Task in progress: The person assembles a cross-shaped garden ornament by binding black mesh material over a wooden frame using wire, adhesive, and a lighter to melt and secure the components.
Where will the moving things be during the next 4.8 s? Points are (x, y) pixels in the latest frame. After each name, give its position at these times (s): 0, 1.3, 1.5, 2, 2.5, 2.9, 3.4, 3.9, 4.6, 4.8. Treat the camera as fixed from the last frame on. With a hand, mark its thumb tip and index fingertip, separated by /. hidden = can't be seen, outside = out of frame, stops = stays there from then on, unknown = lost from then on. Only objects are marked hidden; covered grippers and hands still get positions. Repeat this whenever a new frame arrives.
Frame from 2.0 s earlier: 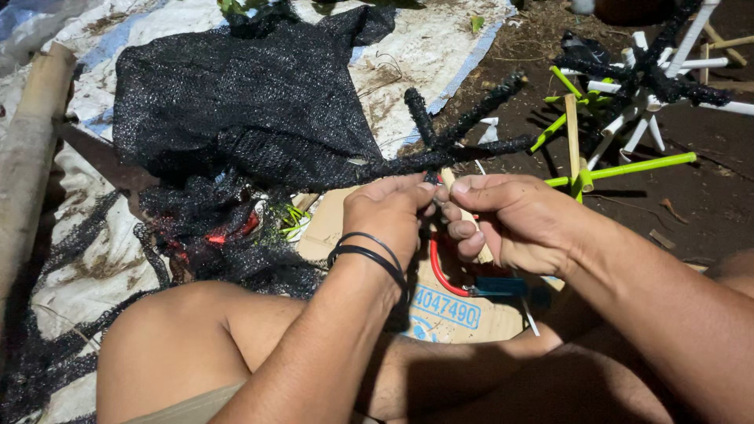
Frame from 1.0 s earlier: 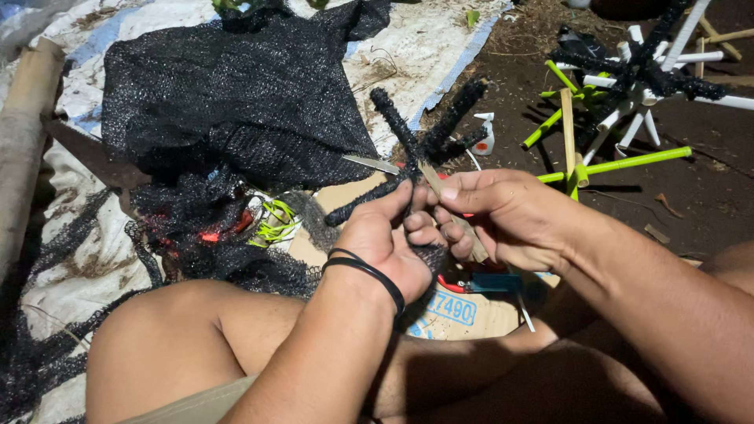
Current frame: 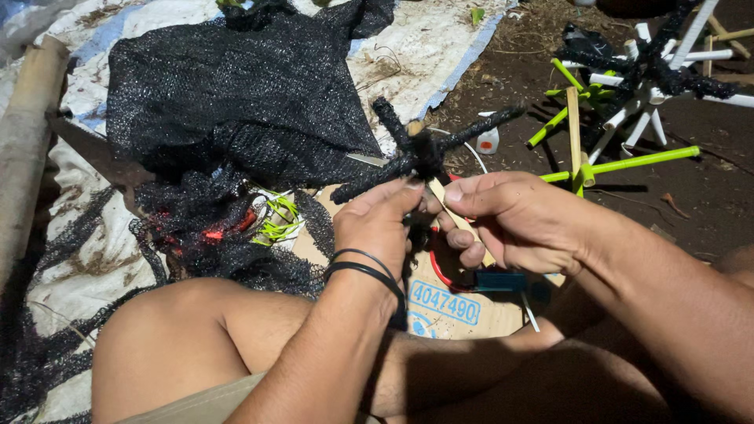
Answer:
mesh-wrapped wooden cross frame: (422, 155) (417, 171) (413, 171) (411, 167) stops
black mesh strip: (416, 230) (418, 252) (418, 261) (415, 260) (412, 239) (410, 238) (413, 236) (414, 242) (419, 250) (419, 250)
left hand: (415, 184)/(423, 183) (413, 197)/(416, 188) (415, 196)/(417, 203) (408, 194)/(413, 193) (405, 187)/(404, 182) (403, 188)/(411, 185) (412, 194)/(413, 188) (413, 196)/(414, 196) (420, 195)/(412, 186) (420, 195)/(415, 186)

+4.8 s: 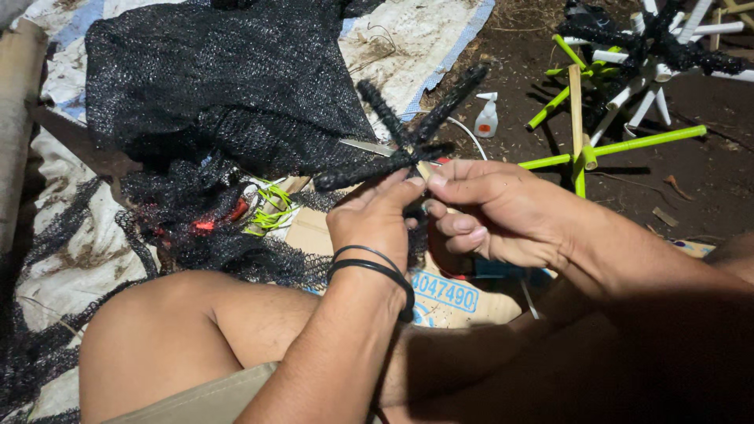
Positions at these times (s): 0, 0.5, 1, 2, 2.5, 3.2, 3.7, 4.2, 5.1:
black mesh strip: (417, 238) (415, 235) (415, 241) (423, 247) (419, 253) (418, 250) (420, 256) (425, 264) (418, 259)
left hand: (417, 182)/(411, 172) (412, 177)/(412, 167) (414, 186)/(412, 177) (416, 178)/(424, 174) (414, 176)/(418, 171) (413, 177)/(404, 167) (419, 176)/(415, 169) (410, 187)/(420, 195) (416, 183)/(415, 174)
right hand: (436, 179)/(424, 188) (436, 181)/(421, 190) (439, 189)/(433, 195) (451, 178)/(431, 186) (445, 178)/(436, 190) (439, 180)/(427, 185) (433, 194)/(418, 193) (444, 189)/(437, 168) (445, 185)/(434, 169)

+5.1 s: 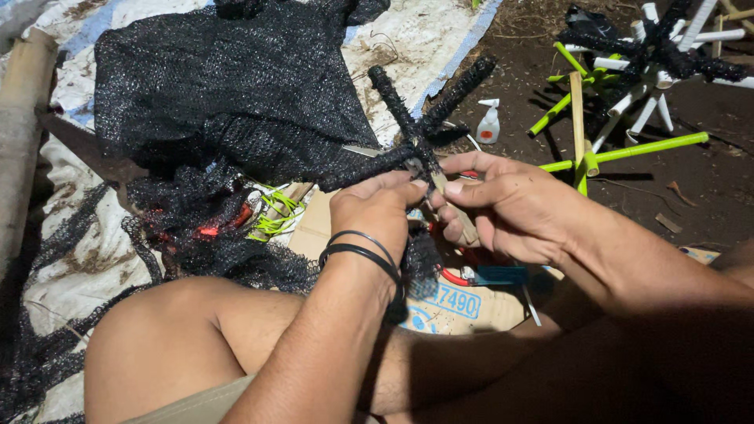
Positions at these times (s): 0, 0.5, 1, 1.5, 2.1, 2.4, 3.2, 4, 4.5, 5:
mesh-wrapped wooden cross frame: (421, 141) (423, 138) (420, 138) (411, 142) (402, 154) (412, 146) (420, 141) (408, 139) (392, 136) (410, 108)
black mesh strip: (422, 259) (427, 256) (431, 247) (429, 250) (426, 255) (423, 255) (426, 252) (432, 258) (416, 242) (406, 223)
left hand: (421, 184)/(420, 174) (416, 181)/(422, 203) (419, 174)/(424, 178) (421, 179)/(421, 182) (420, 185)/(421, 185) (422, 185)/(425, 183) (408, 189)/(417, 177) (430, 176)/(427, 180) (427, 153)/(414, 167) (401, 125)/(416, 146)
right hand: (450, 185)/(439, 170) (458, 176)/(449, 176) (444, 187)/(433, 188) (452, 178)/(435, 188) (448, 201)/(440, 181) (445, 195)/(433, 186) (452, 184)/(437, 174) (442, 201)/(444, 166) (453, 167)/(434, 193) (484, 152)/(448, 166)

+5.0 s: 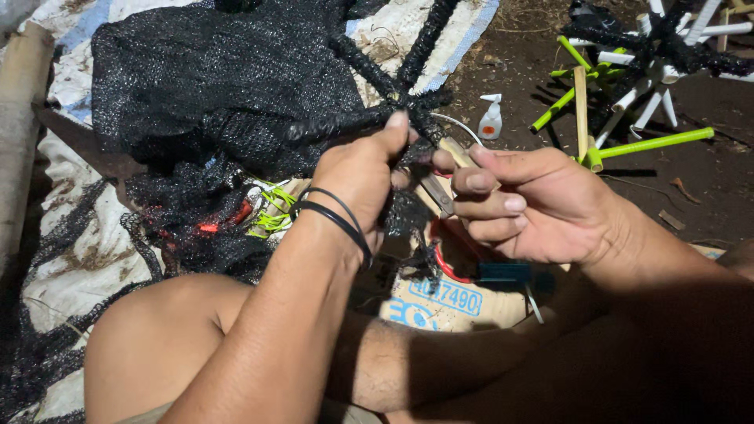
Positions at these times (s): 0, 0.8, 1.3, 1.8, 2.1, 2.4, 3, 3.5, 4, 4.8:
mesh-wrapped wooden cross frame: (406, 108) (437, 91) (420, 114) (408, 122) (417, 120) (425, 108) (415, 109) (410, 106) (410, 115) (475, 130)
black mesh strip: (403, 224) (394, 281) (390, 288) (393, 284) (397, 283) (401, 280) (389, 274) (373, 279) (384, 285) (390, 267)
left hand: (398, 126)/(412, 146) (427, 152)/(419, 153) (422, 171)/(422, 162) (419, 168)/(414, 164) (429, 169)/(420, 162) (437, 169)/(423, 157) (432, 170)/(423, 183) (431, 164)/(430, 175) (440, 161)/(424, 190) (465, 181)/(453, 204)
right hand: (481, 152)/(444, 166) (479, 159)/(460, 167) (470, 184)/(440, 191) (458, 193)/(440, 198) (457, 197)/(443, 208) (451, 204)/(441, 208) (458, 200)/(443, 205) (473, 187)/(442, 198) (463, 189)/(455, 202) (479, 136)/(457, 144)

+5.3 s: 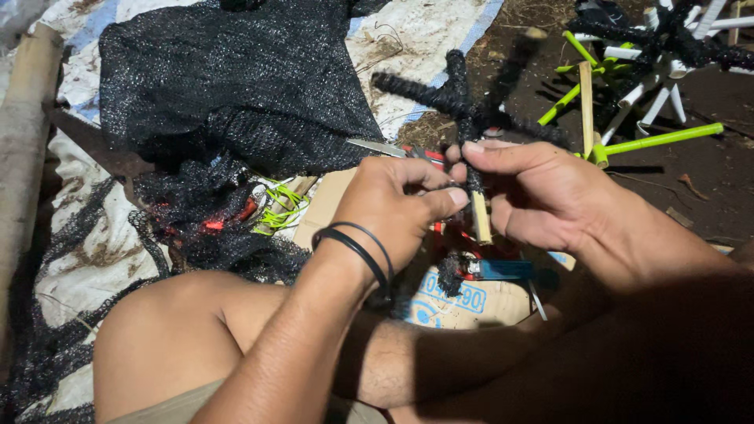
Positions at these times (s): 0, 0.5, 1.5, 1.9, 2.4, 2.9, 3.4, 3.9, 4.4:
mesh-wrapped wooden cross frame: (469, 120) (454, 125) (461, 131) (460, 129) (454, 114) (453, 134) (454, 147) (459, 157) (453, 119)
black mesh strip: (412, 271) (430, 284) (410, 282) (433, 281) (424, 280) (435, 272) (440, 260) (469, 262) (435, 274)
left hand: (460, 198)/(456, 196) (481, 202)/(466, 210) (465, 194)/(462, 197) (488, 212)/(473, 212) (482, 202)/(479, 210) (469, 218)/(467, 224) (460, 224)/(452, 228) (497, 232)/(459, 229) (474, 207)/(477, 207)
right hand: (472, 147)/(461, 152) (456, 160)/(469, 164) (474, 143)/(450, 151) (459, 160)/(462, 164) (478, 151)/(441, 150) (473, 157)/(452, 164) (460, 171)/(449, 173) (446, 176)/(468, 174) (474, 153)/(433, 162)

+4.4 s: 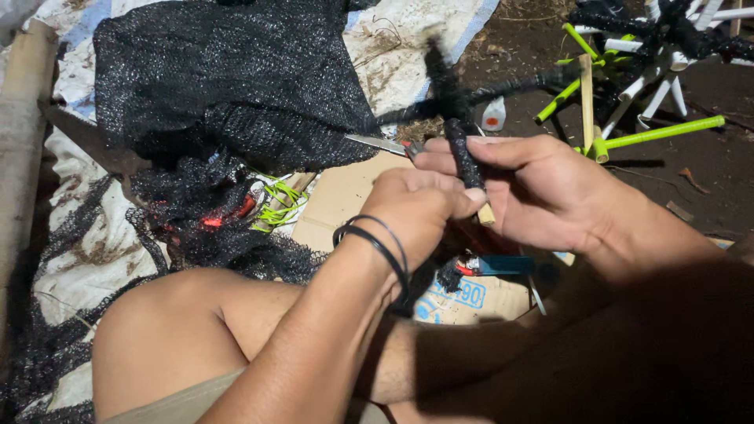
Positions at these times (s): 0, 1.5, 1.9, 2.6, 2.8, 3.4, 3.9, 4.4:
mesh-wrapped wooden cross frame: (454, 108) (453, 135) (454, 134) (450, 104) (452, 105) (460, 96) (463, 103) (465, 116)
black mesh strip: (436, 265) (442, 271) (442, 266) (440, 255) (443, 257) (444, 209) (452, 233) (450, 259)
left hand: (475, 197)/(478, 198) (465, 206)/(460, 224) (466, 203)/(456, 211) (460, 185)/(461, 199) (462, 186)/(466, 201) (446, 181)/(454, 196) (458, 188)/(451, 204) (463, 199)/(462, 213)
right hand: (475, 143)/(434, 153) (451, 163)/(452, 168) (447, 157)/(454, 170) (459, 145)/(445, 151) (458, 146)/(441, 152) (473, 135)/(441, 142) (464, 145)/(451, 149) (459, 142)/(465, 148)

